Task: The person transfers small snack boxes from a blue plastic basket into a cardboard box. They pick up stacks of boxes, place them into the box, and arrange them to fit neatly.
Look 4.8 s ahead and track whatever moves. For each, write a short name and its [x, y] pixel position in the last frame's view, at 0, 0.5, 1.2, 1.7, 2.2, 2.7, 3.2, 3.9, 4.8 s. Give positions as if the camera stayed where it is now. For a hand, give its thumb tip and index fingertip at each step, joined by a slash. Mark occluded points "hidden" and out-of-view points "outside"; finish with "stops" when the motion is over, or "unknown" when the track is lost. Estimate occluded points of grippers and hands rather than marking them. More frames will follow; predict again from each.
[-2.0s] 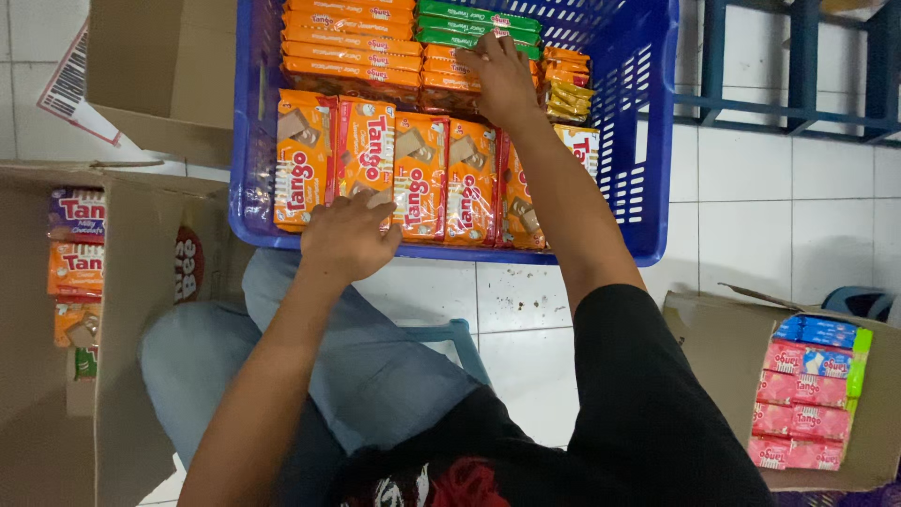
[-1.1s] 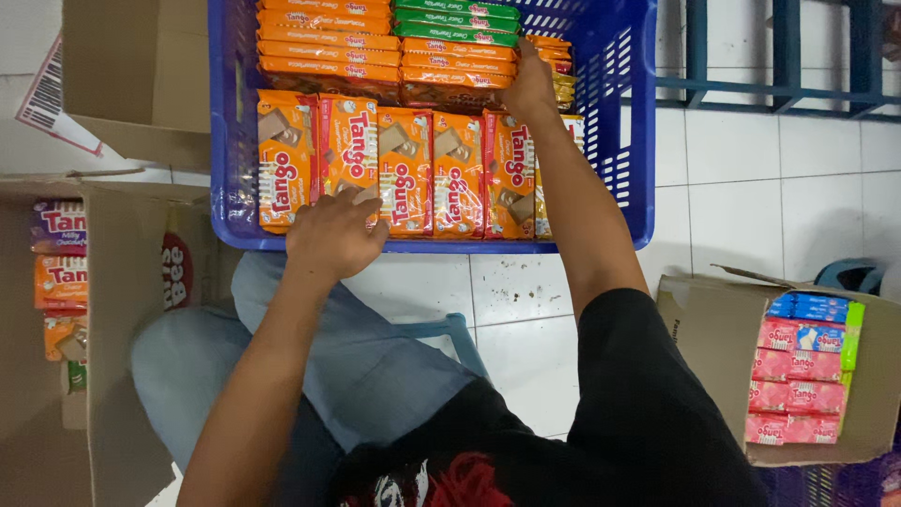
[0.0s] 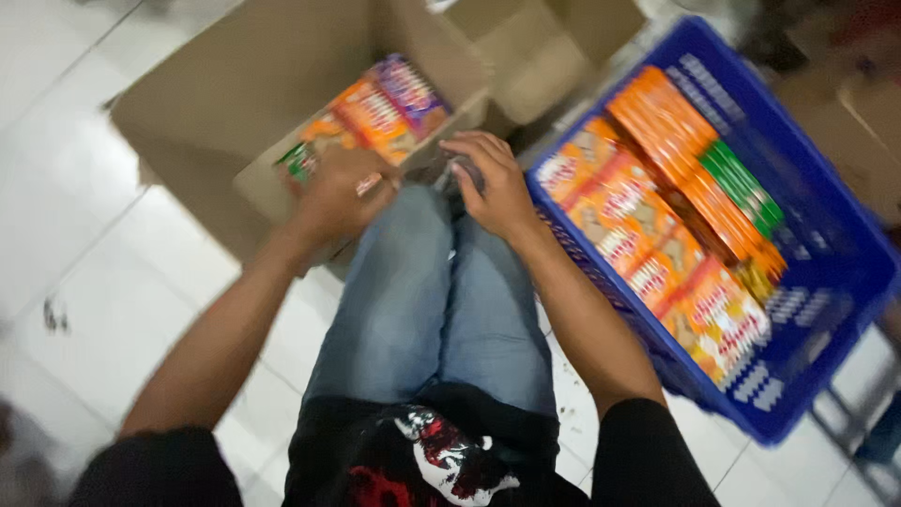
stack of green Tango wafer packs: [297, 165] [297, 165] [326, 186] [317, 186] [307, 169] [271, 146] [609, 243] [871, 311] [818, 266]
left hand: [393, 179]/[395, 179] [302, 164]/[292, 157] [323, 187]/[302, 159] [311, 181]/[290, 168] [317, 190]/[298, 159] [311, 169]/[271, 98] [552, 246]/[589, 163] [675, 322]/[700, 271] [681, 316]/[686, 296]
right hand: [456, 164]/[442, 145] [371, 158]/[368, 155] [379, 154]/[374, 152] [375, 158]/[371, 156] [388, 167]/[382, 166] [380, 181]/[383, 132] [592, 272]/[639, 194] [832, 315]/outside [811, 264]/[856, 267]

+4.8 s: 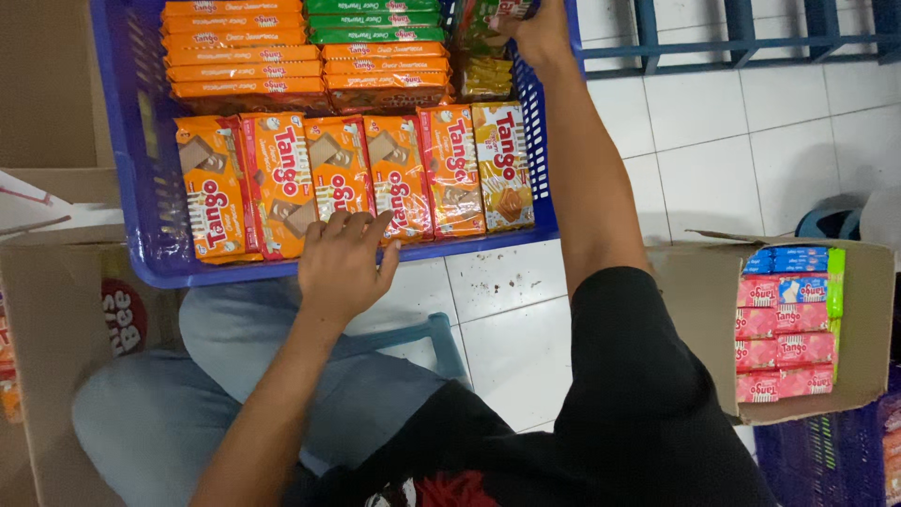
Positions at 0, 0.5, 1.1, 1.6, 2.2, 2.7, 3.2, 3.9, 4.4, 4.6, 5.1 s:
stack of green Tango wafer packs: [486, 23] [496, 10] [503, 16] [507, 16] [500, 22] stops
stack of orange Tango wafer packs: [10, 400] [10, 400] [10, 400] [10, 400] [10, 400] [10, 400] [10, 400] [10, 400] [10, 400] [52, 419] [74, 398]
left hand: [397, 241]/[387, 216] [394, 243]/[385, 216] [394, 242]/[385, 217] [394, 243]/[383, 220] [384, 262]/[382, 241] [33, 496]/[6, 494] outside/[85, 492] outside/[84, 493] outside/[59, 473] [29, 428]/[35, 420] [50, 397]/[40, 419]
right hand: [488, 20]/outside [449, 19]/outside [481, 13]/outside [481, 24]/[526, 21] [412, 242]/[413, 227] [416, 249]/[417, 237] [410, 231]/[409, 222] [427, 204]/[420, 197] [167, 360]/[157, 348] [38, 484]/outside [34, 479]/[4, 468]

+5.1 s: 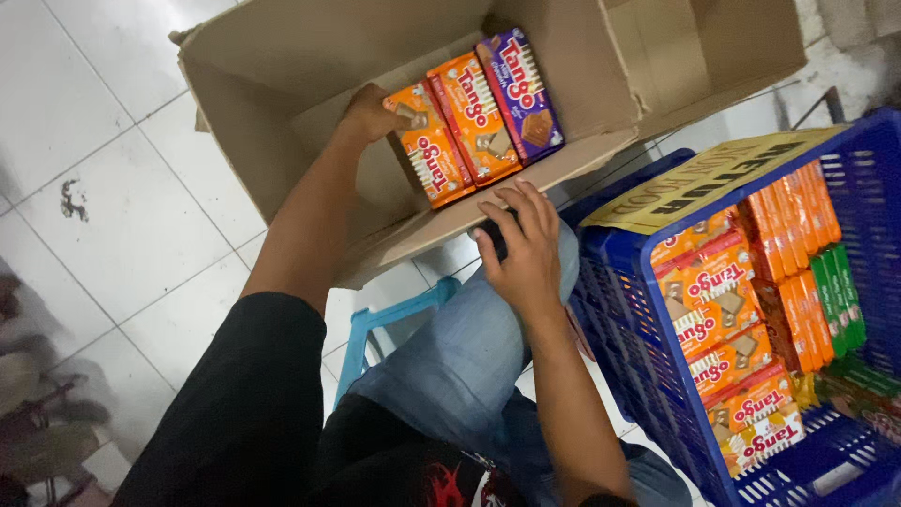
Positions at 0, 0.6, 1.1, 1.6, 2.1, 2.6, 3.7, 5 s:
stack of orange Tango wafer packs: [428, 145] [437, 149] [392, 137] [864, 429] outside outside outside outside
left hand: [424, 125]/[399, 122] [427, 134]/[398, 103] [368, 104]/[320, 29] [781, 405]/outside outside/[875, 481] [712, 464]/[728, 433] [711, 459]/[712, 430] [718, 457]/[717, 439]
right hand: [476, 229]/[482, 204] [476, 232]/[479, 206] [474, 243]/[482, 215] [686, 317]/[818, 335] outside [887, 433]/outside [837, 397]/[844, 437] [751, 360]/[747, 352]

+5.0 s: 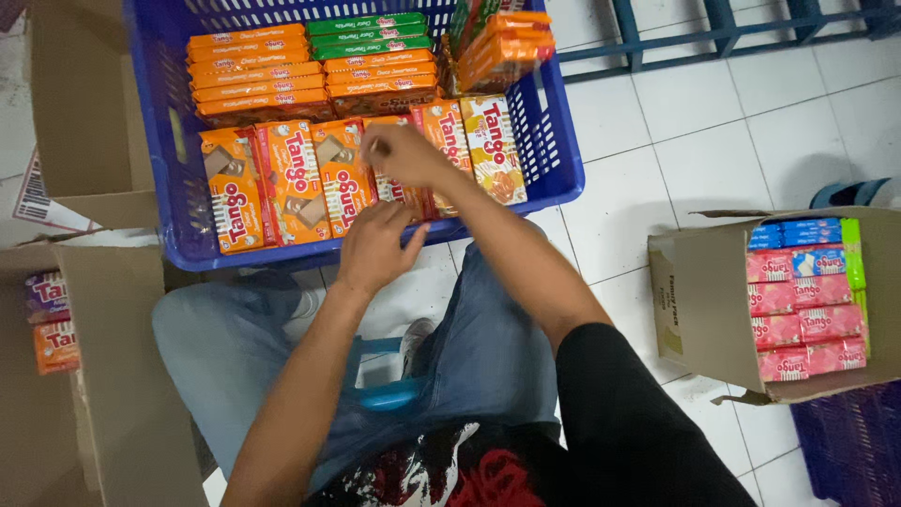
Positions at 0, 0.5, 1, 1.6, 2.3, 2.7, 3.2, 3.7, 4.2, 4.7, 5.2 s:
stack of orange Tango wafer packs: [503, 52] [506, 90] [498, 44] [494, 43] [492, 44] [499, 40] [505, 50] [496, 49] [489, 54] stops
left hand: [428, 226]/[418, 218] [370, 281]/[356, 237] [373, 282]/[359, 239] [379, 270]/[363, 231] [380, 270]/[366, 228] [379, 278]/[364, 233] [340, 299]/[318, 257] [245, 315]/[187, 288] [253, 303]/[211, 273] stops
right hand: [367, 157]/[360, 157] [510, 93]/[524, 102] [494, 74]/[526, 19] [484, 46]/[534, 15] [490, 43]/[543, 3] [501, 61]/[509, 45] [518, 74]/[521, 43] [500, 47]/outside [491, 36]/[532, 2] unknown

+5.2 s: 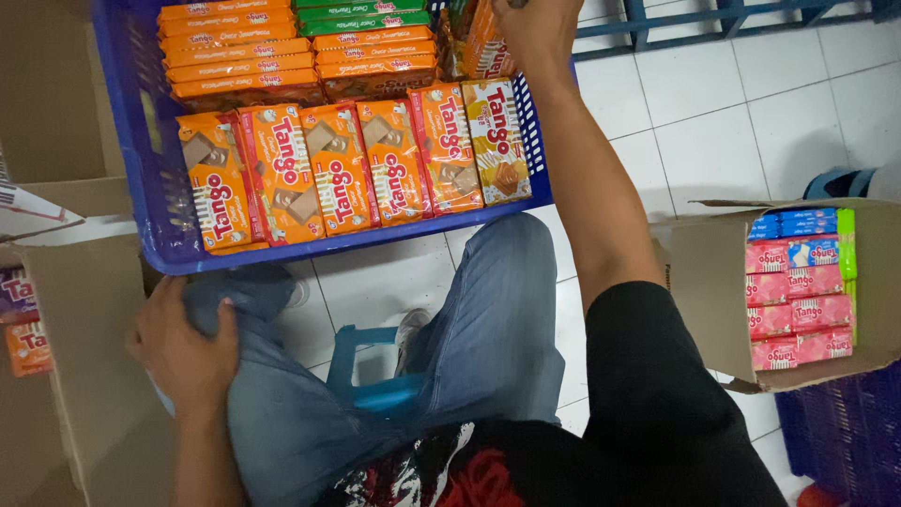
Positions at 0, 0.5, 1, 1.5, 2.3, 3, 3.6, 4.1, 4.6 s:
stack of orange Tango wafer packs: [488, 34] [490, 36] [502, 18] stops
yellow and white Tango wafer packs: [57, 395] [57, 395] [57, 395] [57, 395] [115, 366] [91, 377] outside [37, 305] [211, 144]
left hand: [227, 303]/[184, 271] [225, 305]/[181, 272] [224, 305]/[207, 294] [177, 449]/[172, 427] [93, 371]/[120, 384] [76, 367]/[120, 377] outside [0, 345]/outside [127, 214]/[107, 193]

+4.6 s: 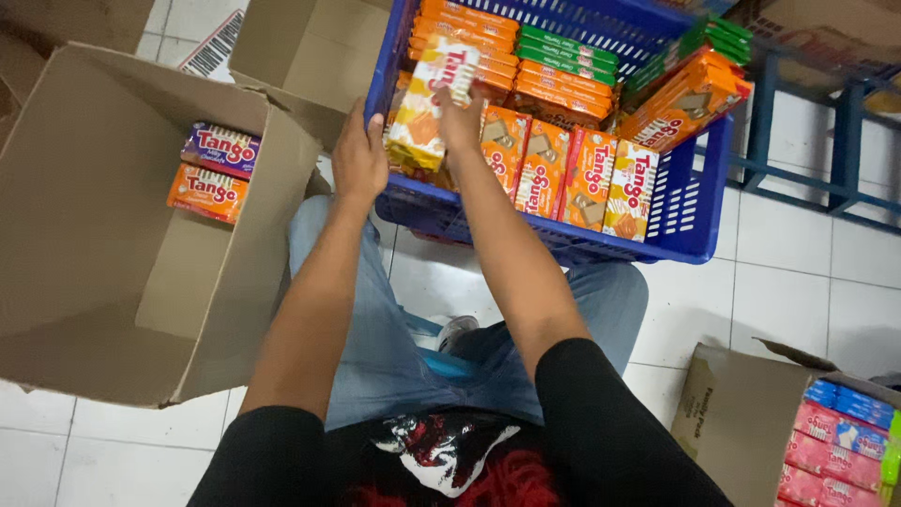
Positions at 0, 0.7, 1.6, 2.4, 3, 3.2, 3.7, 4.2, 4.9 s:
yellow and white Tango wafer packs: [434, 101] [415, 106] [417, 103] stops
stack of orange Tango wafer packs with red edges: [207, 193] [207, 193] [207, 193] [207, 193] [233, 190] [233, 187] [233, 197] [104, 195] [493, 81]
left hand: [376, 119]/[363, 100] [381, 119]/[366, 96] [381, 127]/[368, 97] [191, 251]/[196, 241] [247, 188]/[249, 201] [241, 185]/[237, 196] [237, 183]/[229, 194] [128, 194]/[68, 195] [425, 133]/[419, 105]
right hand: [444, 86]/[467, 88] [410, 122]/[428, 120] [411, 143]/[429, 118] [277, 208]/[273, 176] [215, 255]/[212, 240] [209, 252]/[206, 240] [207, 252]/[205, 238] [210, 253]/[198, 221] [507, 87]/[524, 81]

